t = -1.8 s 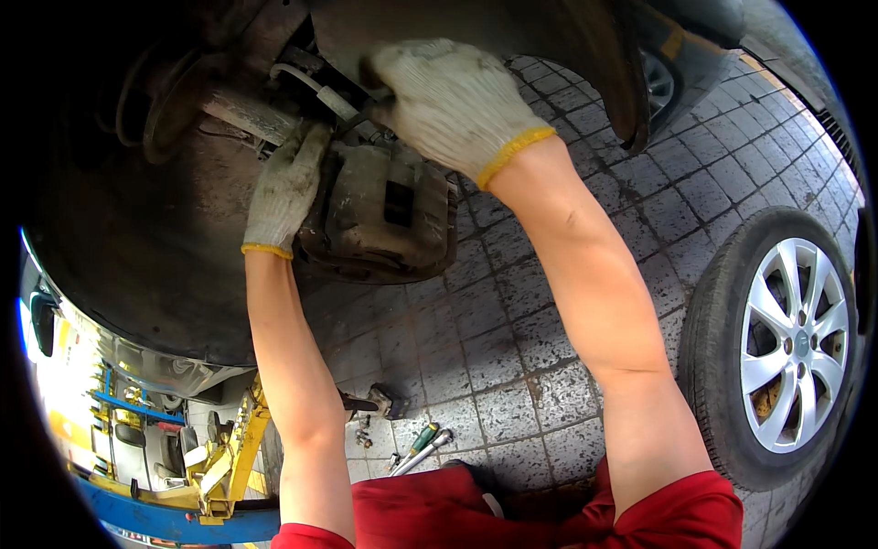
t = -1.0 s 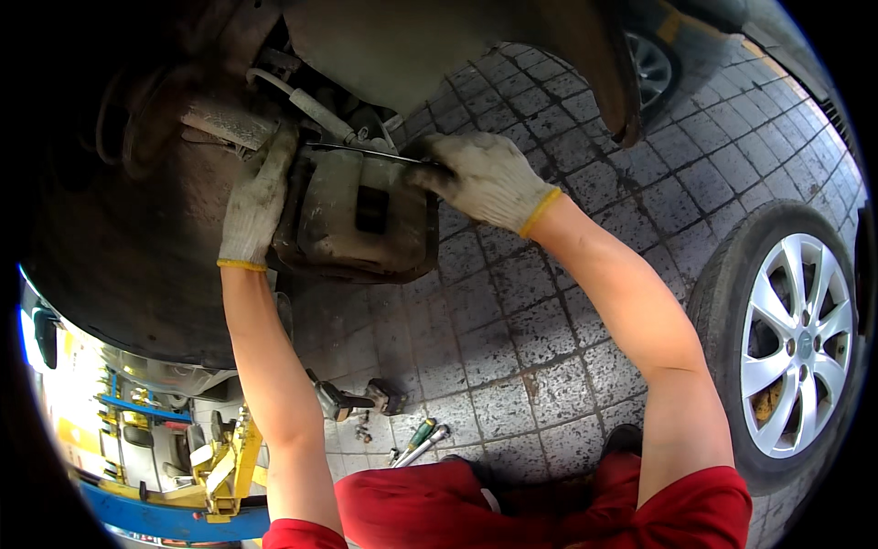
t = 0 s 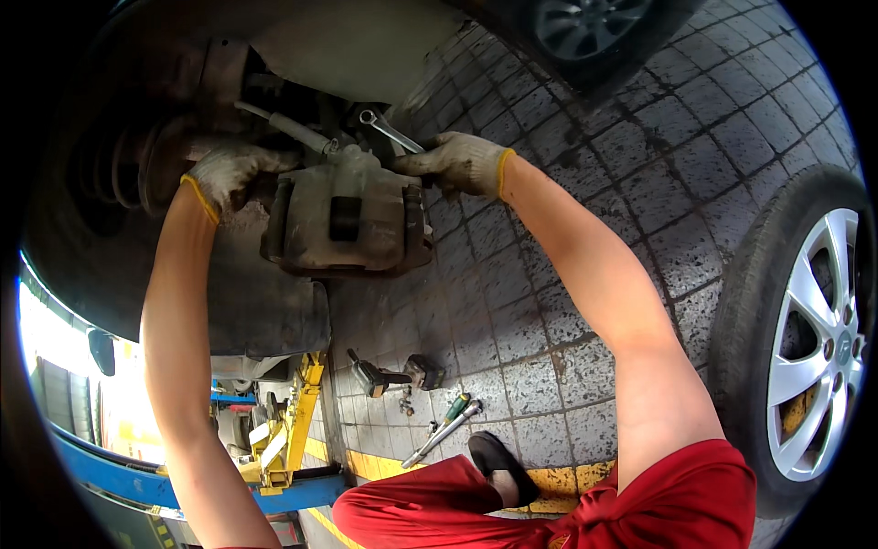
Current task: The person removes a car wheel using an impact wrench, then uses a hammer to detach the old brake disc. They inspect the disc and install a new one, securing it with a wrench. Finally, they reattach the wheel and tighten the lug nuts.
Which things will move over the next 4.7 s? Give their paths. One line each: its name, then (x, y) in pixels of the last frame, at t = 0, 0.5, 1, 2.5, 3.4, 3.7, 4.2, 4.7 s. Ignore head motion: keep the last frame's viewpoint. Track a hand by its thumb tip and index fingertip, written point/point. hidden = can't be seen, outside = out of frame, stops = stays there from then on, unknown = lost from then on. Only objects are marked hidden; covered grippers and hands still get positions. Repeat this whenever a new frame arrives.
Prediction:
silver combination wrench: (398, 136) (403, 129) (413, 126) (419, 130) (435, 124) (441, 122) (427, 131) (439, 121)
left hand: (295, 157)/(306, 153) (309, 148)/(314, 146) (314, 145)/(318, 138) (303, 155)/(308, 143) (302, 145)/(311, 139) stops
right hand: (399, 165)/(419, 172) (404, 167)/(418, 165) (412, 156)/(417, 153) (403, 161)/(421, 163) (415, 166)/(426, 168) (417, 163)/(424, 164) (410, 165)/(418, 166) (412, 160)/(416, 162)

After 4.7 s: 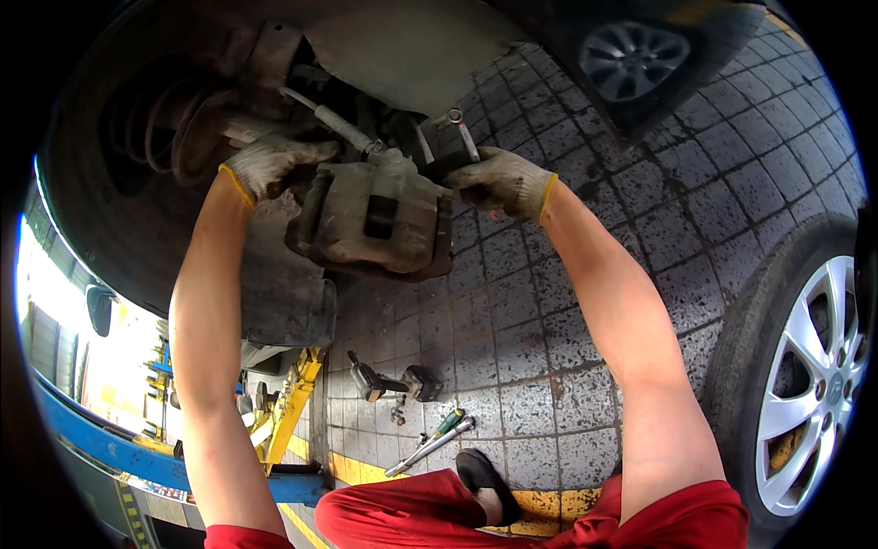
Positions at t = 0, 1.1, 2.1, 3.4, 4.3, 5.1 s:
silver combination wrench: (469, 143) (462, 156) (490, 197) (445, 416) (492, 363) (493, 361)
left hand: (336, 145)/(342, 141) (340, 151)/(345, 143) (249, 211)/(250, 188) (450, 422)/(455, 417) (420, 412)/(417, 410) (289, 254)/(286, 219)
right hand: (440, 177)/(441, 180) (442, 183)/(444, 184) (472, 218)/(477, 226) (446, 418)/(449, 411) (501, 359)/(500, 345) (459, 161)/(451, 185)

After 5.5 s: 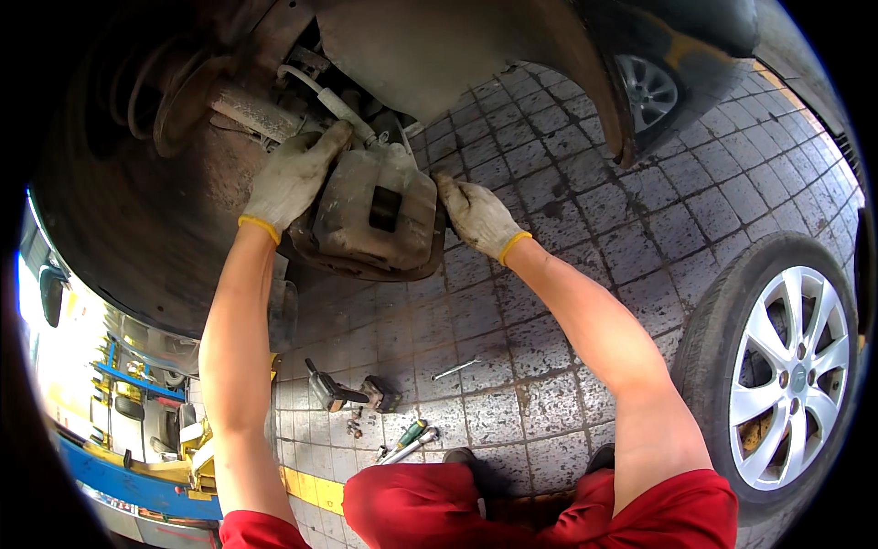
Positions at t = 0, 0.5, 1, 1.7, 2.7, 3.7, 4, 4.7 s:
green-handled screwdriver: (407, 436) (407, 436) (407, 436) (407, 436) (406, 443) (485, 310) (370, 239) (142, 216)
grimy metal brake caliper: (377, 209) (375, 209) (375, 208) (379, 200) hidden (387, 206) (404, 200) (412, 195)
left hand: (348, 123)/(338, 148) (342, 125)/(342, 143) (344, 132)/(344, 141) (325, 144)/(332, 126) (335, 141)/(341, 136) (322, 162)/(336, 138) (329, 154)/(345, 131) (342, 158)/(354, 143)
right hand: (439, 179)/(450, 194) (436, 172)/(440, 194) (437, 180)/(431, 173) (445, 171)/(438, 164) (416, 428)/(416, 416) (453, 269)/(463, 214) (618, 42)/outside (54, 183)/(120, 115)

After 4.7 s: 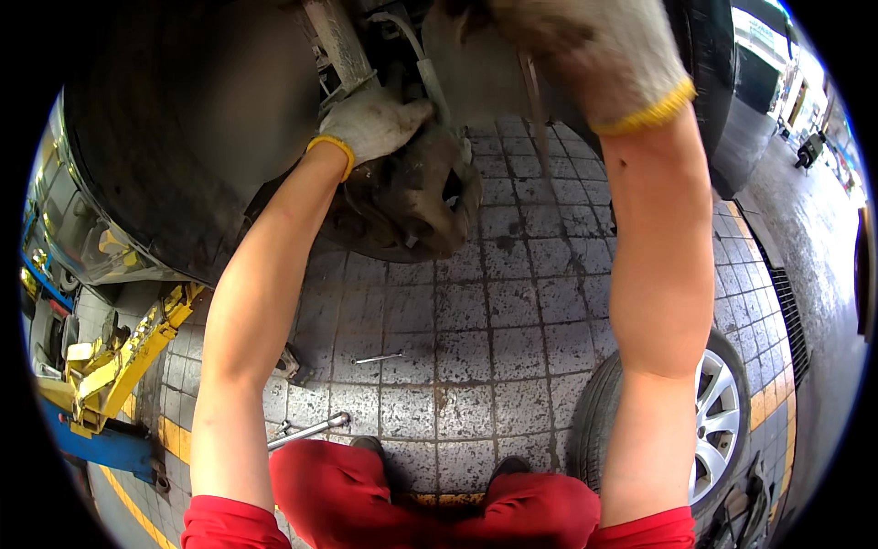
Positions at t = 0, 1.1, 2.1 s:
green-handled screwdriver: (532, 96) (479, 100) (532, 98)
left hand: (393, 124)/(407, 116) (400, 122)/(410, 117) (414, 116)/(419, 95)

